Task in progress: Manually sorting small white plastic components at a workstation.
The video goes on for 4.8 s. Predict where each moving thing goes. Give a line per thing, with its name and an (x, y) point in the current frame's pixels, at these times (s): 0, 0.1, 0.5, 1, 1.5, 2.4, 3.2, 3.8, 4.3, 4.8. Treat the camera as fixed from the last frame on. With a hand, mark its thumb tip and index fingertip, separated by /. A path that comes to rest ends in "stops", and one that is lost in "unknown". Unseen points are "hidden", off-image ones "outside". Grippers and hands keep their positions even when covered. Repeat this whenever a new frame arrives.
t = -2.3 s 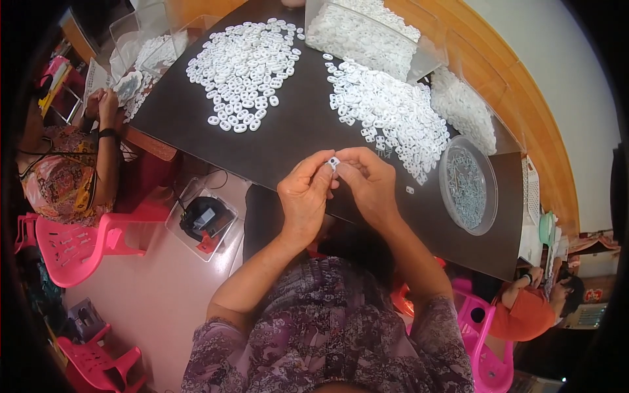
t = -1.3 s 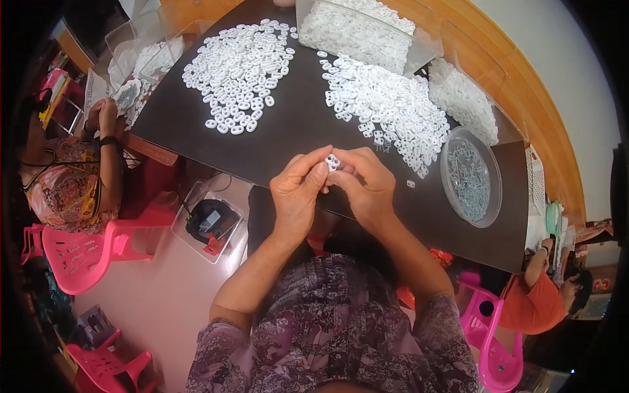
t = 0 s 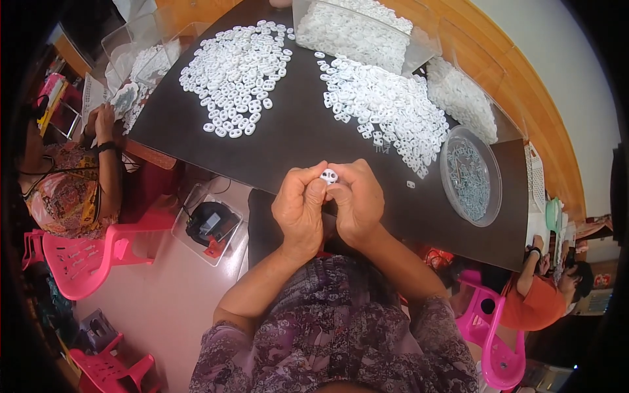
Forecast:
white two-hole cord lock: (329, 176) (326, 179) (326, 177) (327, 176) (331, 191) hidden hidden hidden hidden hidden
left hand: (321, 179)/(324, 168) (320, 180)/(323, 170) (318, 178)/(321, 168) (317, 178)/(321, 168) (322, 195)/(323, 180) (340, 152)/(342, 143) (349, 150)/(363, 139) (350, 152)/(356, 146) (352, 147)/(357, 145) (345, 154)/(347, 162)
right hand: (328, 183)/(334, 168) (327, 183)/(332, 171) (327, 184)/(333, 170) (329, 181)/(333, 169) (327, 198)/(337, 179) (504, 91)/(506, 86) (405, 150)/(405, 145) (392, 159)/(389, 151) (389, 155)/(389, 155) (362, 162)/(363, 153)

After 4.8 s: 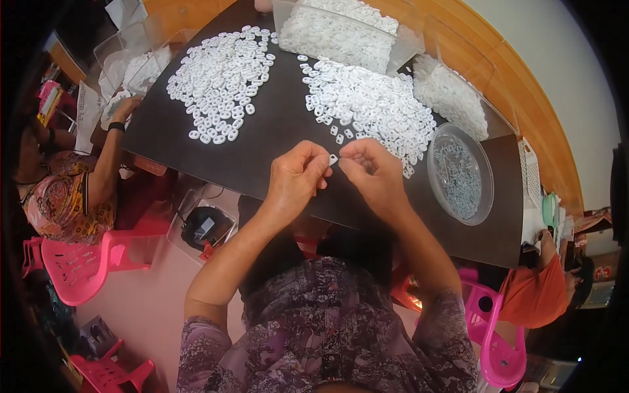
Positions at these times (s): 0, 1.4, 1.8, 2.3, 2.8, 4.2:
small white plastic insert: (332, 159) (313, 178) (313, 181) (312, 181) (313, 178) (307, 170)
small metal spring: (340, 157) (318, 175) (318, 178) (317, 177) (316, 176) (314, 169)
left hand: (326, 156)/(328, 165) (312, 175)/(314, 176) (310, 178)/(313, 182) (311, 177)/(312, 180) (310, 177)/(309, 179) (304, 168)/(309, 169)
right hand: (343, 163)/(344, 154) (324, 179)/(323, 167) (324, 181)/(322, 169) unknown

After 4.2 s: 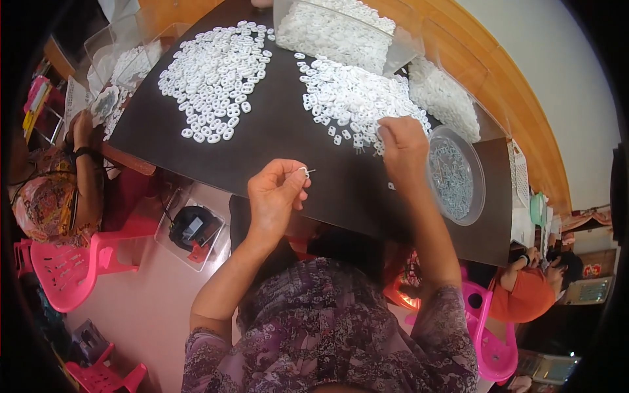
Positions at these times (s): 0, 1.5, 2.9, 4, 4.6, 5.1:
small white plastic insert: (305, 172) (312, 170) (298, 175) (290, 175) (299, 183) (301, 187)
white oval plastic shell: hidden (330, 136) (315, 166) (316, 161) stops
small metal spring: (313, 171) (319, 170) hidden hidden (306, 183) (306, 185)
left hand: (302, 170)/(306, 171) (309, 168)/(312, 168) (297, 176)/(299, 167) (289, 174)/(292, 165) (300, 186)/(302, 174) (301, 191)/(301, 179)
right hand: (385, 128)/(384, 123) (334, 136)/(330, 127) (323, 173)/(317, 159) (314, 180)/(315, 179) (314, 186)/(314, 173) (312, 189)/(312, 177)

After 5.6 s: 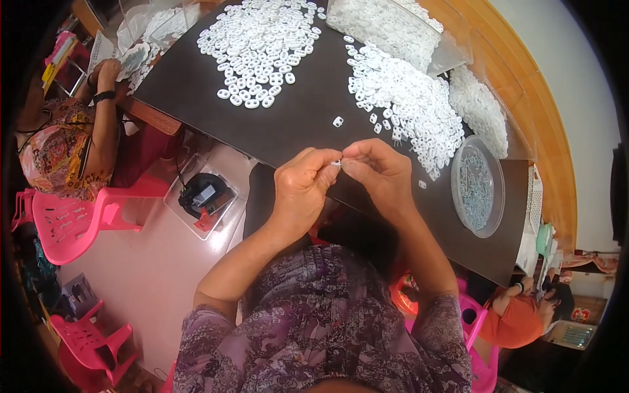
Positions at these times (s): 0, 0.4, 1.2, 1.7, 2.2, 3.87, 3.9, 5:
small white plastic insert: (336, 163) (336, 166) (328, 153) (336, 155) (335, 156) stops
white oval plastic shell: (357, 144) (357, 144) (359, 145) (354, 149) (355, 149) (345, 155) stops
left hand: (335, 167)/(337, 157) (335, 167)/(338, 157) (328, 155)/(330, 144) (337, 158)/(339, 149) (336, 158)/(338, 149) (334, 162)/(336, 155) (335, 162)/(336, 156) (339, 164)/(341, 146)
right hand: (347, 164)/(348, 156) (345, 165)/(345, 165) (362, 149)/(363, 137) (360, 152)/(356, 141) (363, 149)/(358, 141) (350, 156)/(345, 147) stops

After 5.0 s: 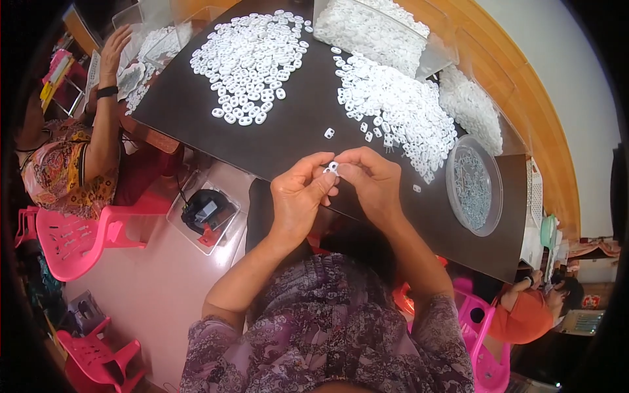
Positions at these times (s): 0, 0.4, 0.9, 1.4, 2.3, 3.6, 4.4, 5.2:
white oval plastic shell: (333, 167) (336, 169) (336, 171) (334, 170) (332, 168) (328, 174) (326, 181) (322, 181)
left hand: (332, 174)/(333, 157) (334, 175)/(336, 158) (336, 178)/(336, 163) (333, 176)/(335, 156) (326, 169)/(329, 162) (318, 171)/(320, 164) (316, 181)/(318, 175) (312, 183)/(315, 175)
right hand: (343, 167)/(338, 161) (348, 169)/(342, 163) (351, 169)/(344, 165) (346, 174)/(339, 164) (336, 180)/(338, 161) (325, 185)/(332, 165) (324, 186)/(331, 173) (316, 187)/(326, 174)

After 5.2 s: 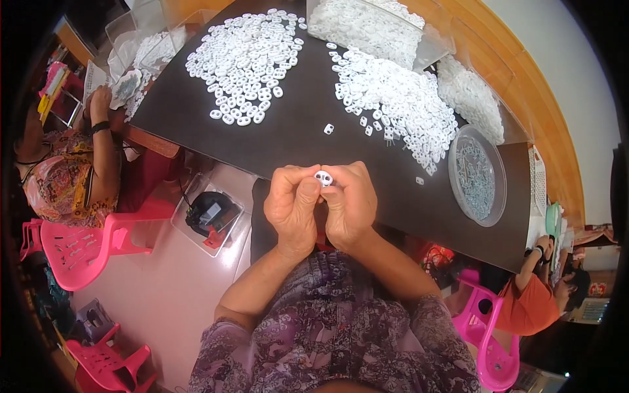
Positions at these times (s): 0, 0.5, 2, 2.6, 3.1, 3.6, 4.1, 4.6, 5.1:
small white plastic insert: (328, 129) (328, 129) (328, 129) (328, 129) (328, 129) hidden hidden hidden (347, 164)
left hand: (313, 180)/(316, 172) (313, 181)/(309, 174) (312, 188)/(313, 174) (320, 184)/(319, 174) (330, 162)/(334, 150) (326, 129)/(322, 125) (330, 139)/(329, 132) (342, 158)/(340, 154) (345, 156)/(343, 159)
right hand: (318, 184)/(328, 171) (321, 183)/(327, 168) (313, 189)/(325, 175) (325, 183)/(331, 175) (446, 137)/(441, 134) (489, 106)/(493, 98) (401, 147)/(403, 144) (394, 148)/(397, 146) (396, 147)/(398, 148)

